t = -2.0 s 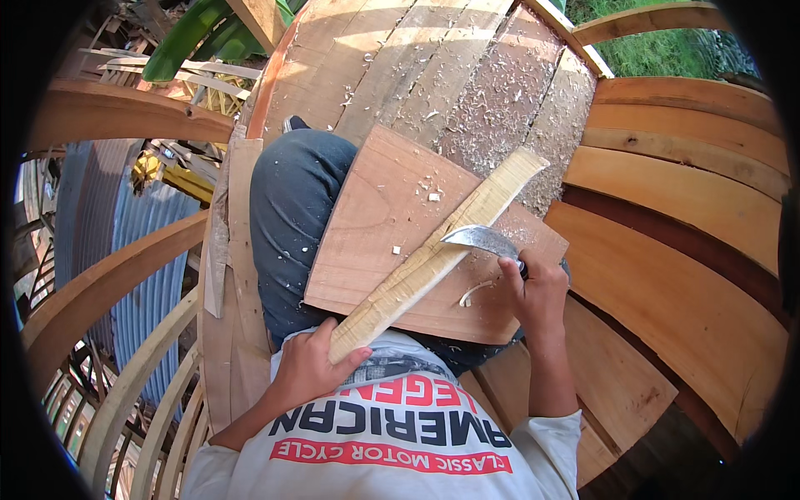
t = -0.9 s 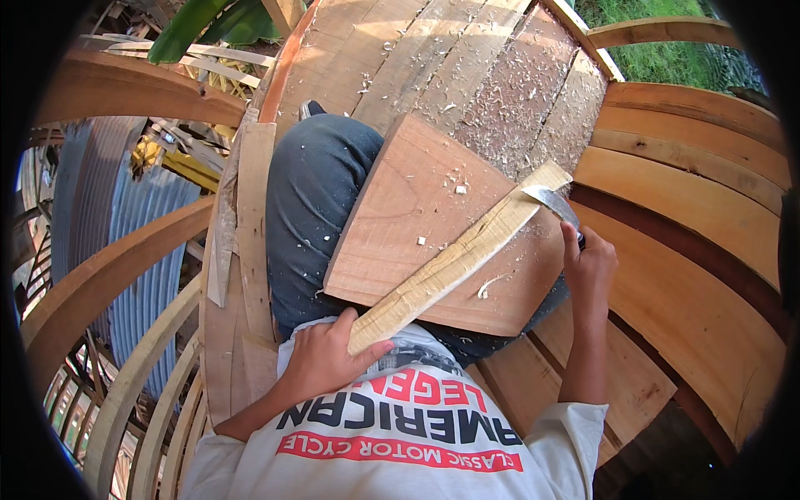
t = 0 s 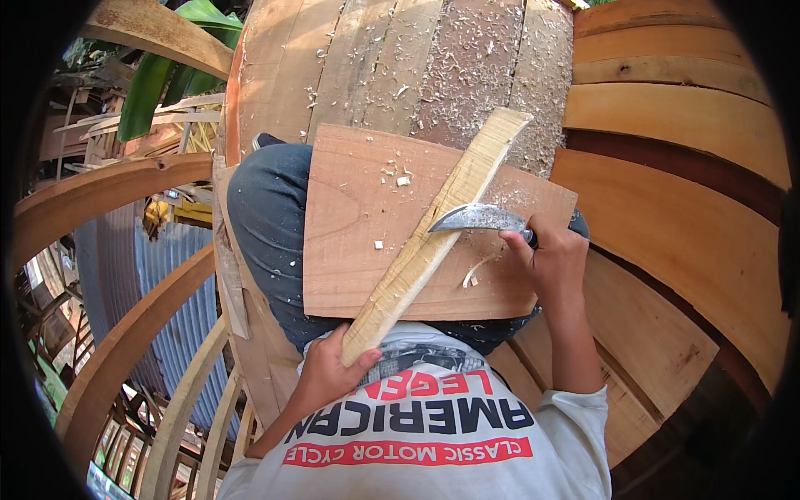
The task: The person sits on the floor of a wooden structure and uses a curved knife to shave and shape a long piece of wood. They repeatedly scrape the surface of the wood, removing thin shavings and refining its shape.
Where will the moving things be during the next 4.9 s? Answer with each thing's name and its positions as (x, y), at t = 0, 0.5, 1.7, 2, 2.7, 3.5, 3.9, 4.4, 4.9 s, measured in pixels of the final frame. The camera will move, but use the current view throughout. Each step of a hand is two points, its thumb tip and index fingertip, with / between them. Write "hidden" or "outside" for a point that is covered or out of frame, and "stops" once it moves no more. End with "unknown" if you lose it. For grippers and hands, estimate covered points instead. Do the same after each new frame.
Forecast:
long pale wooden strip: (440, 231) (441, 234) (444, 239) (445, 246) (441, 238) (432, 239) (417, 234) (393, 217) (388, 226)
curved knife: (495, 219) (578, 166) (551, 162) (532, 175) (551, 159) (550, 179) (532, 171) (550, 148) (539, 174)
left hand: (382, 352)/(362, 338) (377, 354)/(360, 338) (383, 353)/(361, 334) (380, 354)/(358, 335) (379, 351)/(361, 334) (369, 354)/(356, 337) (354, 347)/(344, 335) (336, 345)/(326, 354) (341, 342)/(334, 352)
right hand: (495, 234)/(534, 242) (580, 191)/(582, 223) (548, 185)/(566, 213) (532, 200)/(553, 223) (552, 183)/(558, 206) (535, 214)/(551, 228) (527, 206)/(540, 222) (553, 177)/(554, 199) (530, 220)/(533, 229)

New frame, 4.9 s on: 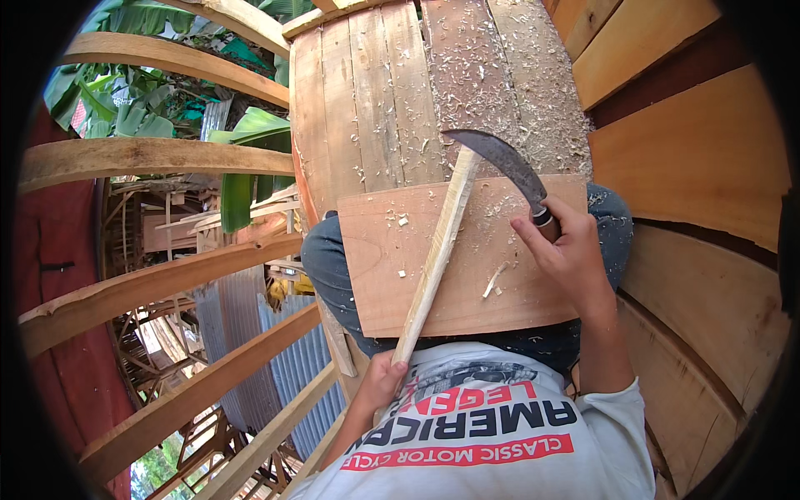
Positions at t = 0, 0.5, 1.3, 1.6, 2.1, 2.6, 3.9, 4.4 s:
long pale wooden strip: (436, 260) (438, 255) (454, 276) (457, 277) (464, 271) (463, 264) (468, 279) (468, 282)
curved knife: (516, 171) (512, 184) (521, 204) (537, 206) (615, 153) (570, 175) (511, 225) (507, 227)
left hand: (404, 360)/(407, 372) (415, 360)/(410, 352) (417, 370)/(410, 359) (419, 369)/(412, 356) (424, 368)/(412, 359) (427, 364)/(412, 352) (427, 381)/(418, 365) (430, 382)/(414, 376)
right hand: (520, 216)/(536, 225) (522, 231)/(532, 226) (527, 267)/(526, 260) (540, 265)/(534, 254) (595, 199)/(587, 187) (584, 210)/(559, 231) (510, 240)/(551, 247) (509, 241)/(550, 242)

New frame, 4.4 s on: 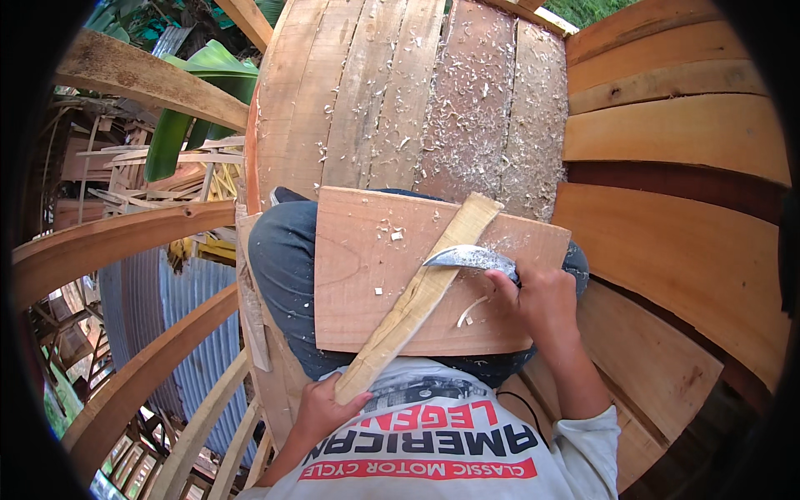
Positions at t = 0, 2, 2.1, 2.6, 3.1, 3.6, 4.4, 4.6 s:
long pale wooden strip: (419, 297) (433, 272) (441, 269) (579, 241) (565, 257) (565, 272) (542, 296) (488, 251)
curved knife: (485, 260) (539, 237) (539, 239) (569, 296) (548, 305) (681, 177) (686, 174) (537, 284)
left hand: (372, 397)/(351, 387) (379, 389)/(364, 362) (383, 388)/(367, 357) (493, 381)/(481, 355) (463, 393)/(470, 376) (446, 408)/(478, 370) (443, 404)/(471, 374) (433, 392)/(454, 367)
right hand: (487, 275)/(521, 283) (538, 257)/(533, 280) (541, 258)/(535, 281) (569, 317)/(557, 314) (537, 327)/(580, 310) (669, 210)/(653, 242) (663, 212)/(649, 239) (529, 309)/(562, 301)

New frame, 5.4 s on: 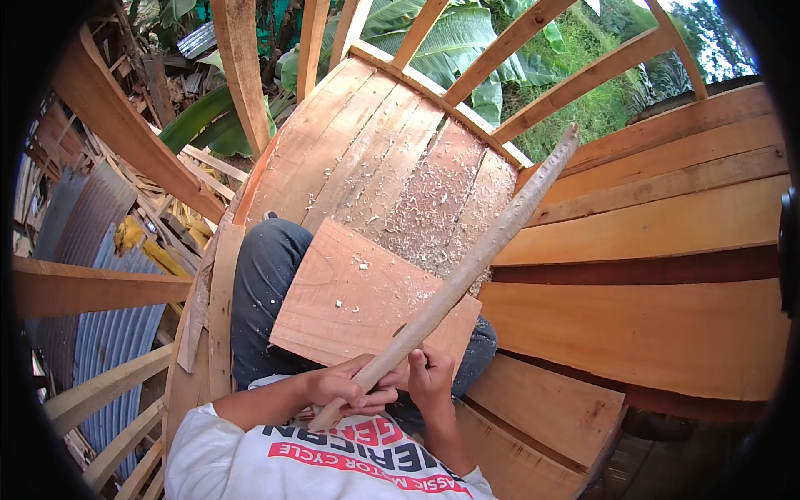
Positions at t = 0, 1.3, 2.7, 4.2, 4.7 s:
long pale wooden strip: (454, 286) (438, 316) (434, 299) (424, 280) (424, 278)
curved knife: (408, 335) (413, 346) (469, 301) (412, 308) (388, 324)
left hand: (360, 407)/(377, 387) (341, 398)/(371, 377) (334, 384)/(358, 342) (337, 369)/(368, 338) (336, 367)/(368, 333)
right hand: (411, 344)/(414, 356) (420, 335)/(441, 347) (455, 314)/(458, 330) (429, 304)/(444, 318) (425, 305)/(438, 320)

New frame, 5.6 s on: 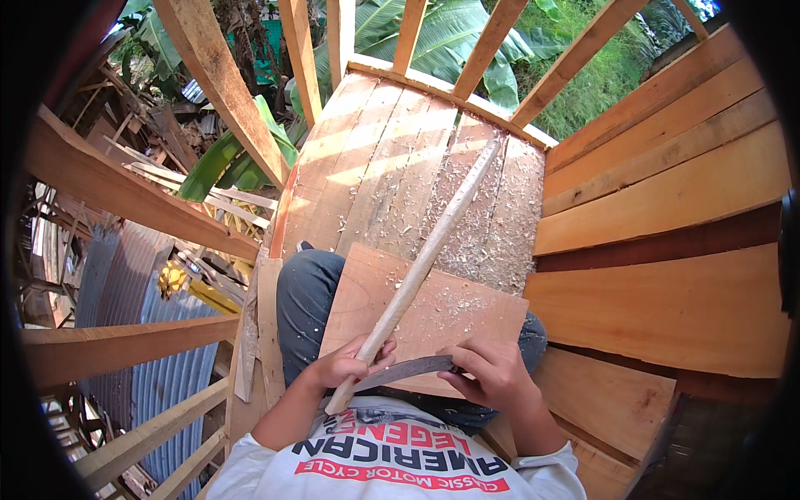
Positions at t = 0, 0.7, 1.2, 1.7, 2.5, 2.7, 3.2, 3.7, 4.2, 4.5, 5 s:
long pale wooden strip: (418, 274) (423, 282) (422, 285) (416, 283) (416, 275) (414, 273) (417, 278) (432, 286) (380, 346) (367, 361) (377, 368)
curved knife: (422, 366) (465, 241) (467, 239) (501, 213) (460, 228) (413, 289) (436, 265) (487, 270) (445, 319) (440, 310) (429, 333)
left hand: (369, 378)/(381, 357) (376, 380)/(385, 359) (374, 378)/(386, 358) (372, 377)/(382, 356) (368, 375)/(380, 353) (361, 380)/(375, 357) (367, 378)/(379, 357) (369, 388)/(380, 367) (307, 432)/(323, 417) (297, 444)/(312, 430) (301, 446)/(328, 435)
right hand: (447, 357)/(457, 347) (463, 279)/(478, 285) (465, 274)/(482, 282) (469, 264)/(483, 272) (463, 268)/(477, 276) (445, 285)/(458, 291) (459, 280)/(467, 285) (493, 296)/(499, 304) (454, 336)/(464, 344) (451, 329)/(468, 339) (444, 340)/(469, 347)

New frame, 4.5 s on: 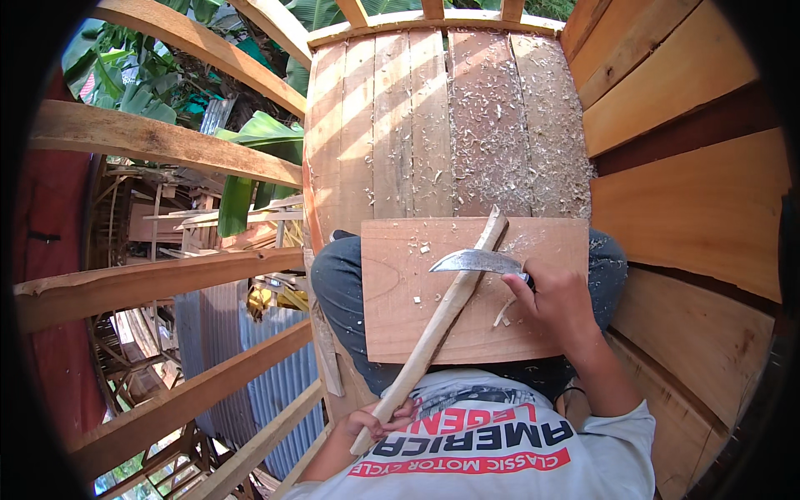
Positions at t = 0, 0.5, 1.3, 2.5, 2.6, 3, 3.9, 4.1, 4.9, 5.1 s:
long pale wooden strip: (434, 331) (446, 335) (455, 331) (450, 334) (449, 332) (450, 332) (450, 339) (446, 332) (458, 323) (462, 322)
curved knife: (488, 261) (483, 289) (547, 221) (493, 277) (524, 229) (518, 247) (496, 290) (498, 301) (501, 293) (525, 253)
left hand: (375, 434)/(391, 415) (378, 435)/(407, 417) (388, 432)/(414, 414) (385, 431)/(407, 414) (385, 432)/(407, 416) (390, 435)/(410, 417) (386, 435)/(410, 418) (394, 433)/(412, 408) (414, 421)/(402, 398) (414, 422)/(404, 399)
right hand: (504, 282)/(530, 285) (500, 296)/(534, 295) (555, 240)/(581, 254) (516, 276)/(550, 281) (531, 251)/(562, 258) (523, 273)/(555, 277) (507, 305)/(541, 309) (509, 318)/(539, 322) (508, 306)/(544, 306) (530, 274)/(567, 278)

